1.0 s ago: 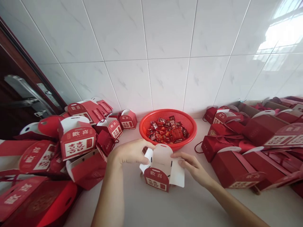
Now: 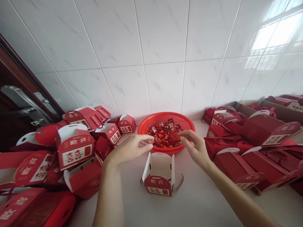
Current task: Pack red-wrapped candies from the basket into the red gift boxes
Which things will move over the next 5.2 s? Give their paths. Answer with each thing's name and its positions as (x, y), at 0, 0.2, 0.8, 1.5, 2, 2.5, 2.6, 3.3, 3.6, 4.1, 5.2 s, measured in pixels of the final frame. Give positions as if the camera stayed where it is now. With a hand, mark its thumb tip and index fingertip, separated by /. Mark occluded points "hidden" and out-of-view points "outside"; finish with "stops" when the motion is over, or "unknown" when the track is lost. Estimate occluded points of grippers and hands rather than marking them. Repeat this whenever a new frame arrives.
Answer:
left hand: (154, 146)/(155, 140) (158, 137)/(159, 135) (157, 151)/(163, 144) (176, 146)/(182, 136) (167, 126)/(165, 130) (170, 132)/(172, 131) (175, 140)/(179, 137) (166, 134)/(167, 135) (169, 137)/(168, 137) (174, 125)/(174, 126) (165, 139)/(168, 140)
right hand: (181, 136)/(179, 137) (179, 122)/(176, 122) (171, 125)/(171, 126) (182, 120)/(182, 119) (181, 120)/(182, 119) (181, 120)/(182, 119) (181, 120)/(182, 119) (182, 120)/(181, 119) (181, 120)/(181, 119) (173, 120)/(172, 121) (176, 120)/(178, 122)

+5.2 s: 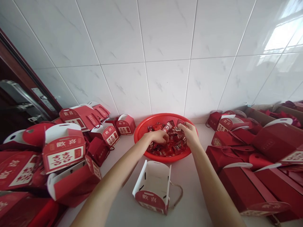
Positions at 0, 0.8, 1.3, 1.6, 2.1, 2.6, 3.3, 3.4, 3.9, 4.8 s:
bunch of red-wrapped candies: (180, 126) (180, 126) (180, 126) (180, 126) (180, 126) (181, 125) (175, 126) (173, 126) (174, 126) (179, 125)
left hand: (164, 144)/(169, 145) (167, 143)/(171, 144) (165, 136)/(173, 137) (161, 136)/(165, 138) (159, 150)/(158, 144) (160, 139)/(165, 139) (167, 130)/(171, 125) (169, 130)/(172, 127) (171, 127)/(170, 126) (160, 132)/(158, 130)
right hand: (177, 124)/(179, 126) (177, 124)/(179, 127) (177, 124)/(180, 127) (178, 124)/(179, 125) (178, 124)/(178, 125) (177, 124)/(178, 126) (173, 127)/(174, 127) (172, 128)/(172, 129) (172, 127)/(173, 129) (176, 124)/(179, 126)

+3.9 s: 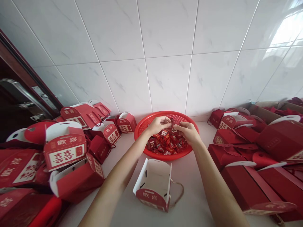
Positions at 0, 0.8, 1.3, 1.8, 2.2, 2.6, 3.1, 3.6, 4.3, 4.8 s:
red and white candy packet: hidden hidden hidden hidden hidden (171, 123) (172, 124) (175, 125) (180, 124) (180, 125)
small red and white candy: hidden hidden hidden hidden hidden hidden hidden (168, 123) (172, 117) (170, 116)
left hand: (172, 125)/(171, 124) (161, 130)/(159, 128) (157, 127)/(155, 126) unknown
right hand: (172, 125)/(174, 127) (176, 122)/(180, 124) (177, 122)/(179, 124) (177, 122)/(178, 123) (177, 122)/(177, 123) (175, 123)/(177, 124) (172, 124)/(175, 126) (171, 125)/(174, 125) (177, 120)/(178, 122) (176, 122)/(177, 122)

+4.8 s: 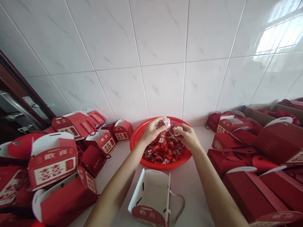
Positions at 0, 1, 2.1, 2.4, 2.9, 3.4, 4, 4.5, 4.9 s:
small red and white candy: (167, 122) (169, 131) (169, 131) (169, 131) (169, 131) (169, 131) (169, 131) hidden hidden
left hand: (168, 126)/(167, 118) (166, 130)/(166, 121) (161, 134)/(160, 132) (162, 140)/(163, 139) (161, 143)/(162, 141) (155, 129)/(159, 125) (156, 128)/(159, 128) (158, 126)/(160, 127) (156, 141)/(160, 140)
right hand: (173, 128)/(174, 128) (172, 129)/(173, 128) (172, 129)/(173, 130) (172, 129)/(173, 129) (172, 129)/(173, 129) (173, 128)/(176, 128) (173, 129)/(176, 130) (179, 124)/(182, 125) (179, 125)/(182, 125)

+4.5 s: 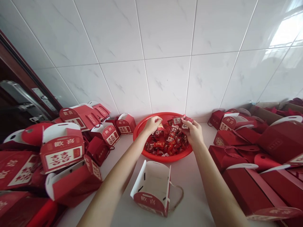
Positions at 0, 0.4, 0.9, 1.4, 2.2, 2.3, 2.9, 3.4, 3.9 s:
red and white candy packet: (178, 121) (177, 122) (176, 123) (175, 123) (174, 124) stops
left hand: (160, 121)/(162, 122) (158, 136)/(161, 134) (162, 151)/(162, 146) (163, 148)/(163, 148) (162, 159)/(163, 153) (162, 159)/(165, 153) (170, 135)/(171, 136) (172, 133)/(169, 138) (162, 139)/(167, 135)

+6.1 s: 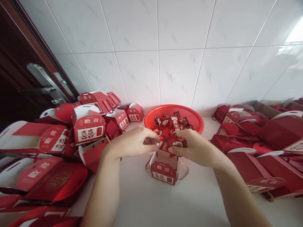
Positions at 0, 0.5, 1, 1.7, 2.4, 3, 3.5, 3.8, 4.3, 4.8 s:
red gift box with rope handle: (165, 165) (165, 165) (165, 165) (165, 165) (165, 165) (170, 167) (175, 166) stops
bunch of red-wrapped candies: (174, 142) (179, 131) (188, 124) (184, 124) (170, 145) (175, 154) (176, 163) stops
red and white candy packet: hidden hidden (178, 127) (168, 127) (158, 184) (161, 177) (173, 138) (177, 133) (178, 132) (178, 128)
left hand: (159, 149)/(161, 149) (173, 147)/(165, 153) unknown
right hand: (172, 148)/(180, 150) (173, 135)/(178, 140) (181, 128)/(182, 129) (178, 126)/(175, 129) (172, 150)/(162, 150) (181, 151)/(176, 153) (174, 138)/(173, 135) (179, 132)/(181, 130) (181, 127)/(185, 128) (184, 122)/(187, 122)

